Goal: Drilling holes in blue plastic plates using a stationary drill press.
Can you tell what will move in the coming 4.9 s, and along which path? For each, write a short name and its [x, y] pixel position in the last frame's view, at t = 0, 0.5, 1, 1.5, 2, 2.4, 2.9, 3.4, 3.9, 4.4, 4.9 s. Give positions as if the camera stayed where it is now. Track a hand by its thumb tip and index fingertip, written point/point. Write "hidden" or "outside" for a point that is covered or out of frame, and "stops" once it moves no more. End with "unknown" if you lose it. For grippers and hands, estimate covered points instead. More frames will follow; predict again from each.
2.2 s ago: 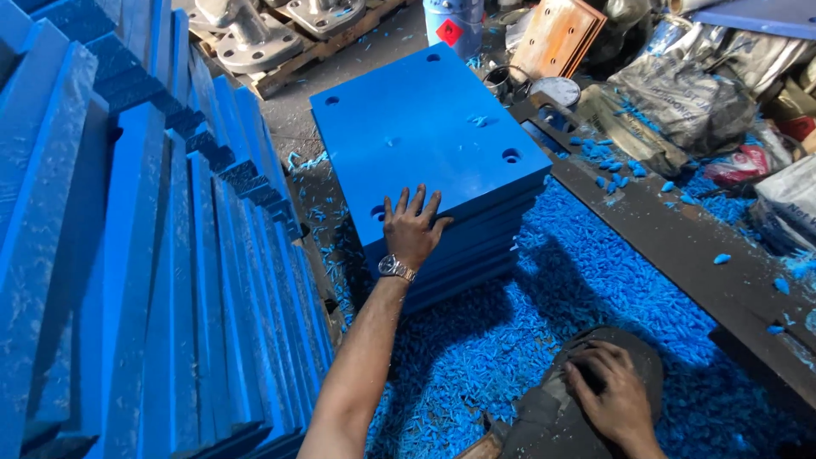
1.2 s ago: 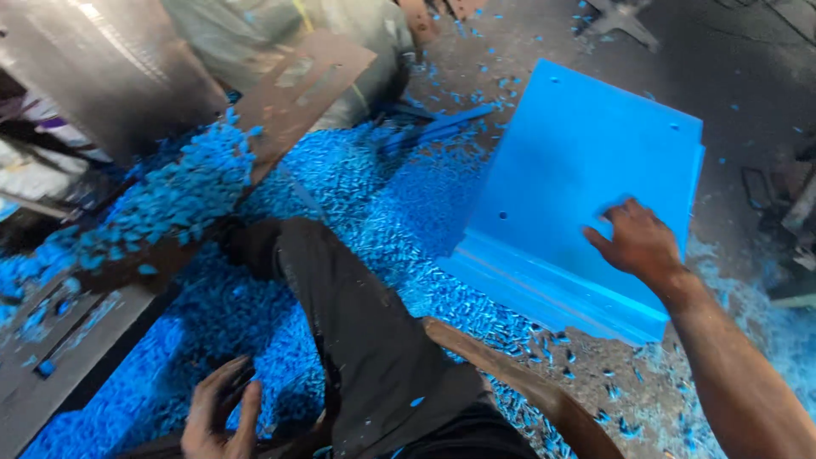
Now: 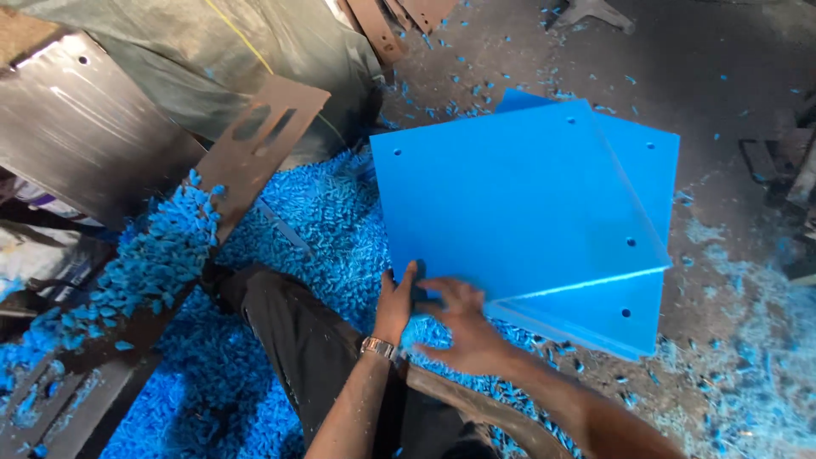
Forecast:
blue plastic plate with corner holes: [516, 204] [503, 225] [441, 273] [264, 413] outside outside outside outside outside outside outside
left hand: [415, 259]/[398, 269] [404, 274]/[401, 292] [303, 344]/[307, 375] outside outside outside outside [51, 381]/[46, 383] [49, 388]/[58, 381] outside [65, 429]/[72, 429]
right hand: [414, 348]/[416, 311] [619, 225]/[655, 237] [577, 232]/[577, 223] [390, 269]/[396, 254] [239, 368]/[259, 352] [212, 383]/[229, 345] [231, 369]/[238, 353] [230, 369]/[238, 360] [237, 366]/[246, 359] [227, 373]/[242, 358] [230, 370]/[242, 357]

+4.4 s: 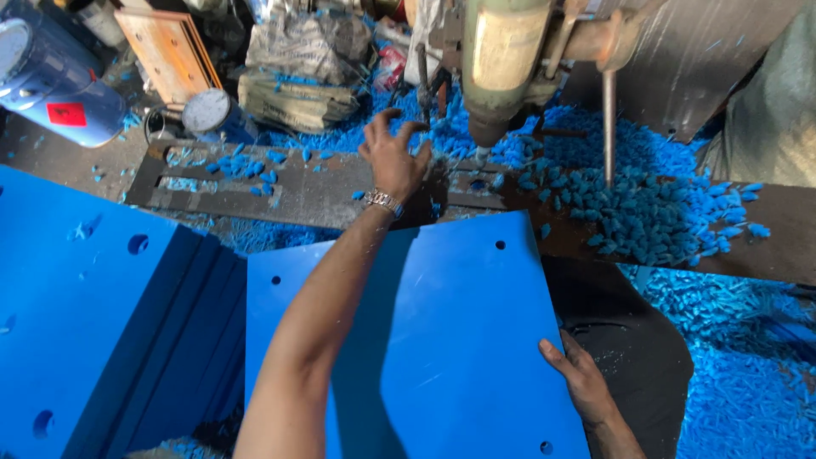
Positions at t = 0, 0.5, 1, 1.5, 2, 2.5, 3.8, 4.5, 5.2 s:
blue plastic plate with corner holes: [403, 361] [405, 360] [403, 361] [396, 359] [392, 348] [392, 330] [399, 299] stops
metal drill press feed handle: [616, 40] [616, 40] [616, 40] [616, 40] [616, 40] [616, 40] [616, 40] [597, 53] [585, 52]
left hand: [427, 146]/[420, 127] [435, 207]/[432, 208] [499, 236]/[497, 225] [559, 332]/[564, 298] [244, 359]/[246, 365] [249, 349]/[255, 353] [280, 316]/[239, 304] [465, 218]/[419, 165] [467, 219]/[426, 161]
right hand: [545, 347]/[538, 328] [547, 347]/[540, 329] [546, 346]/[538, 328] [547, 355]/[531, 342] outside/[538, 434] [557, 416]/[547, 369] [573, 387]/[576, 329] outside [577, 229]/[578, 202]

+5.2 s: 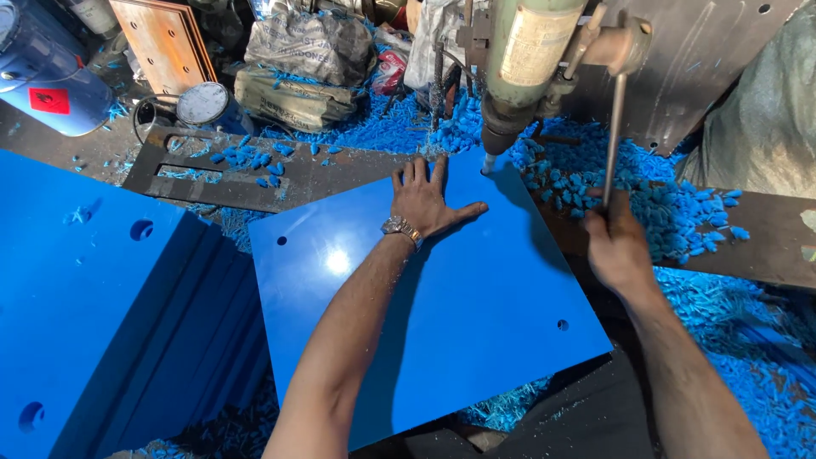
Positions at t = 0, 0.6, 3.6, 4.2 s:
blue plastic plate with corner holes: [418, 287] [413, 288] [404, 284] [399, 291]
metal drill press feed handle: [632, 46] [622, 52] [608, 43] [618, 62]
right hand: [594, 220]/[594, 194] [613, 115]/[585, 95] outside outside

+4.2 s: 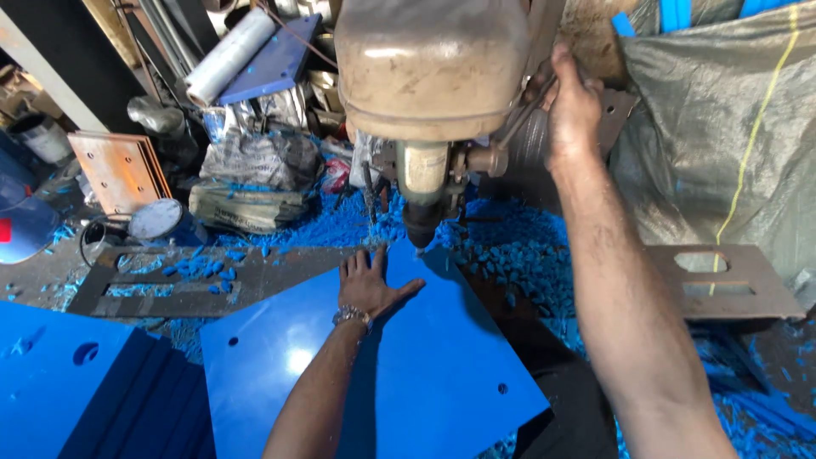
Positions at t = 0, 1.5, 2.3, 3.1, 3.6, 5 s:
right hand: [562, 52]/[549, 67] [569, 64]/[548, 95] [566, 87]/[545, 119] [564, 94]/[540, 127] [571, 97]/[540, 131] [565, 132]/[543, 167]

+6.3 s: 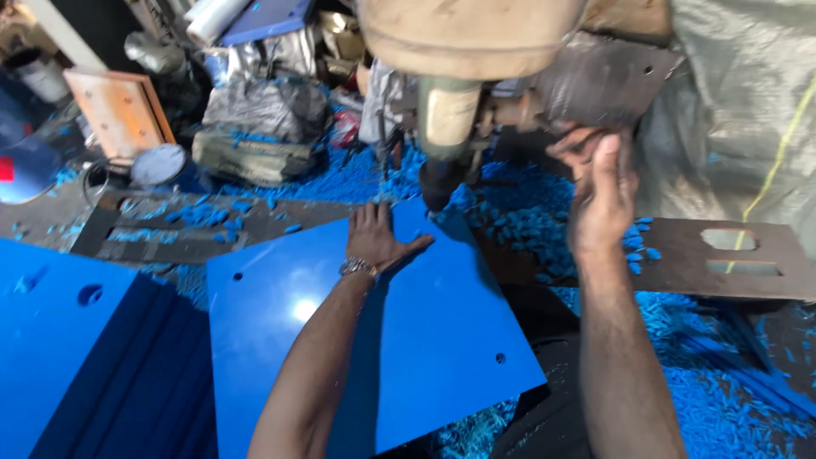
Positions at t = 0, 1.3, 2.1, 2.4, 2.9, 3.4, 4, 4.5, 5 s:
blue plastic plate with corner holes: [365, 328] [366, 336] [364, 343] [366, 342] [367, 355] [366, 354] [373, 344] [372, 351] [372, 403]
metal drill press feed handle: [529, 111] [503, 118] [510, 120] [547, 115] [533, 125] stops
left hand: [431, 245]/[388, 206] [427, 244]/[379, 206] [426, 246]/[380, 210] [426, 251]/[380, 211] [348, 189]/[320, 193] outside/[332, 435] [246, 398]/[222, 385] [251, 372]/[246, 368] [241, 400]/[228, 395]
right hand: [609, 141]/[603, 117] [606, 145]/[586, 154] [623, 110]/[605, 102] [556, 94]/[558, 95] [570, 304]/[574, 304] [519, 421]/[541, 427] outside [526, 428]/[513, 387] outside

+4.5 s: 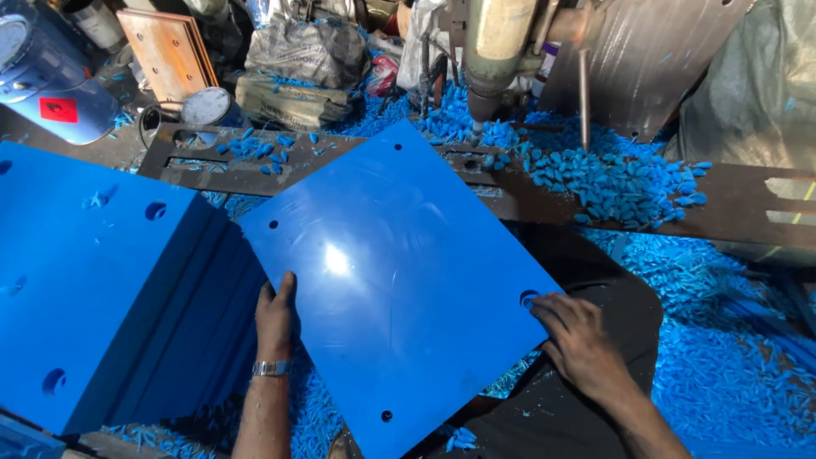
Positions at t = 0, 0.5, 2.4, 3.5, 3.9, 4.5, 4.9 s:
blue plastic plate with corner holes: [398, 277] [394, 326] [429, 283] [415, 290] [411, 280] stops
metal drill press feed handle: [587, 28] [587, 28] [582, 17] [586, 51] [582, 38] [589, 33] [589, 30]
left hand: [289, 278]/[283, 278] [279, 301]/[266, 301] [465, 184]/[431, 136] [464, 190]/[430, 139] stops
right hand: [543, 349]/[533, 310] [523, 426]/[520, 428] [742, 14]/[716, 0] outside outside outside outside

